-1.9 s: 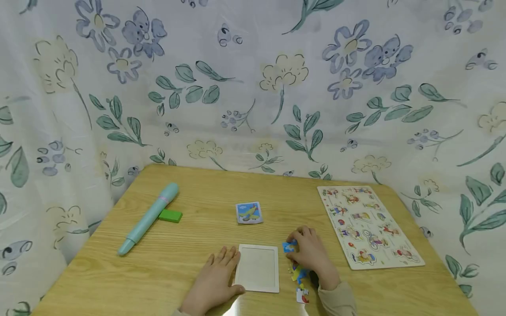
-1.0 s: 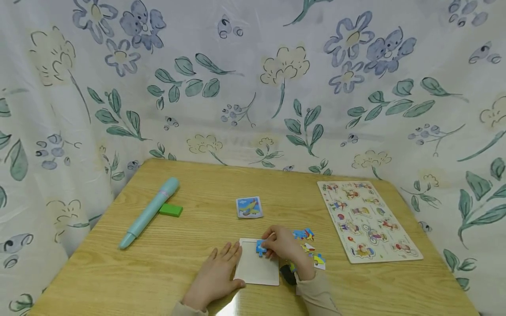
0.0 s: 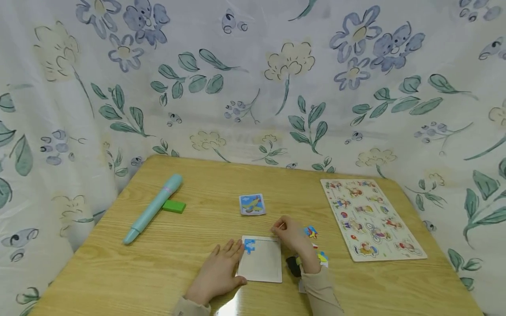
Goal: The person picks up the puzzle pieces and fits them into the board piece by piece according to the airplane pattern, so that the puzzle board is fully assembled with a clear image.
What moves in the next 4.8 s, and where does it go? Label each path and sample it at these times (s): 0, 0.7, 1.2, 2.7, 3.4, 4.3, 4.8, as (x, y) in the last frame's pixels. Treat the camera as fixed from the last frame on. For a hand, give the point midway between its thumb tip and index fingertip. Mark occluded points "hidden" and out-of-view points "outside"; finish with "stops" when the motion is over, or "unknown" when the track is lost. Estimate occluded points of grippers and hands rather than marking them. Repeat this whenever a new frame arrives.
blue cloud edge puzzle piece: (300, 233) (298, 235) (280, 230) (261, 244) stops
red airplane tail puzzle piece: (311, 232) hidden hidden (308, 236) (303, 234) (273, 249) (271, 248)
right hand: (268, 231) (295, 236) (277, 231) (305, 231) (300, 234) (268, 241) (266, 241)

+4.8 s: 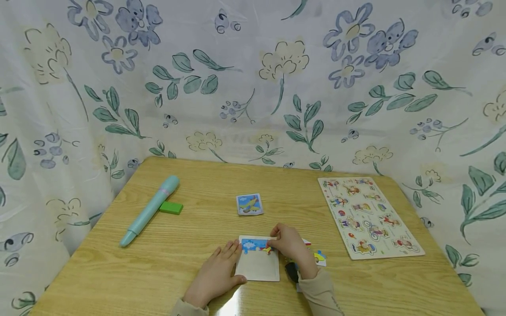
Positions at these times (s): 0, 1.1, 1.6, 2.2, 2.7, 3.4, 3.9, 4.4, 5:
blue puzzle piece with yellow tab: hidden (305, 237) (302, 238) (298, 237) (289, 237) (268, 256) stops
right hand: (264, 241) (298, 235) (301, 236) (295, 231) (284, 235) (263, 250) (263, 245) (271, 241) (301, 245)

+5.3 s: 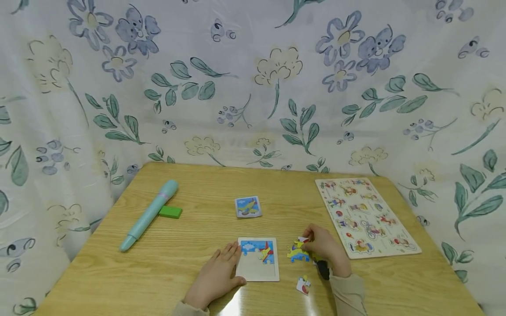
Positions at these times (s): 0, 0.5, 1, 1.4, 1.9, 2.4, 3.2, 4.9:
red engine edge puzzle piece: (302, 241) (301, 232) (272, 254) (258, 269) stops
yellow fuselage puzzle piece: (295, 254) (295, 254) (295, 254) (295, 254) (295, 254) (295, 254) (293, 253) (289, 238)
right hand: (298, 243) (292, 231) (273, 246) (259, 264) (258, 270) (257, 266) (288, 247) (282, 238)

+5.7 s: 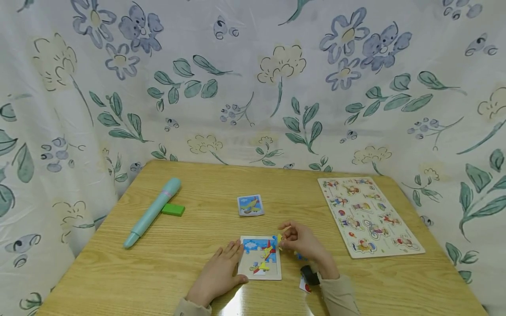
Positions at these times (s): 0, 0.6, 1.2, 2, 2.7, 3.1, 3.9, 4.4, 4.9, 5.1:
yellow fuselage puzzle piece: (279, 240) (260, 254) stops
blue and yellow wing puzzle piece: (300, 256) (300, 256) (300, 256) (300, 256) (300, 256) (302, 254) (300, 244) (296, 230) (272, 222) (268, 227)
right hand: (274, 238) (261, 251) (257, 254) (257, 251) (296, 245) (299, 250) (293, 241) (286, 227) (267, 220) (260, 222)

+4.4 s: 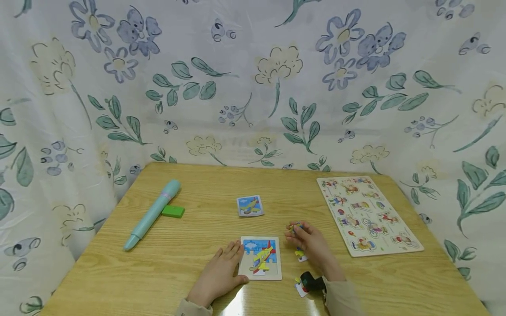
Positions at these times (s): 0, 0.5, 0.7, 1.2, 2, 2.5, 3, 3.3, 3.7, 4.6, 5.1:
blue and yellow wing puzzle piece: (295, 229) (272, 222) (268, 227) (253, 257) stops
yellow wingtip corner puzzle piece: (301, 255) (301, 255) (301, 255) (301, 255) (301, 255) (301, 255) (301, 255) (301, 255) (300, 248) (283, 248) (270, 261)
right hand: (285, 227) (266, 220) (260, 222) (245, 246) (244, 248) (244, 247) (265, 243) (290, 239) (295, 252) (276, 246) (263, 260)

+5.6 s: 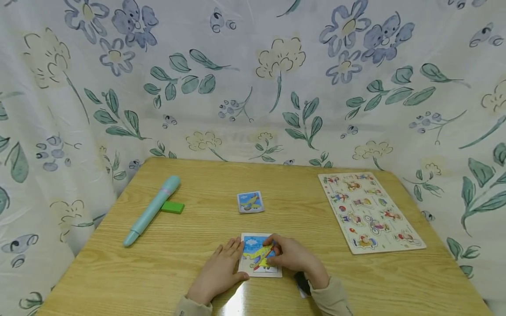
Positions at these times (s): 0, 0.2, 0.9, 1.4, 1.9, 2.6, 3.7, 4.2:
white and red corner puzzle piece: (302, 293) (302, 293) (302, 293) (305, 291) (300, 260) (296, 245) (294, 233) (294, 232)
right hand: (260, 254) (260, 254) (277, 250) (295, 276) (291, 256) (289, 246) (293, 236) (293, 235)

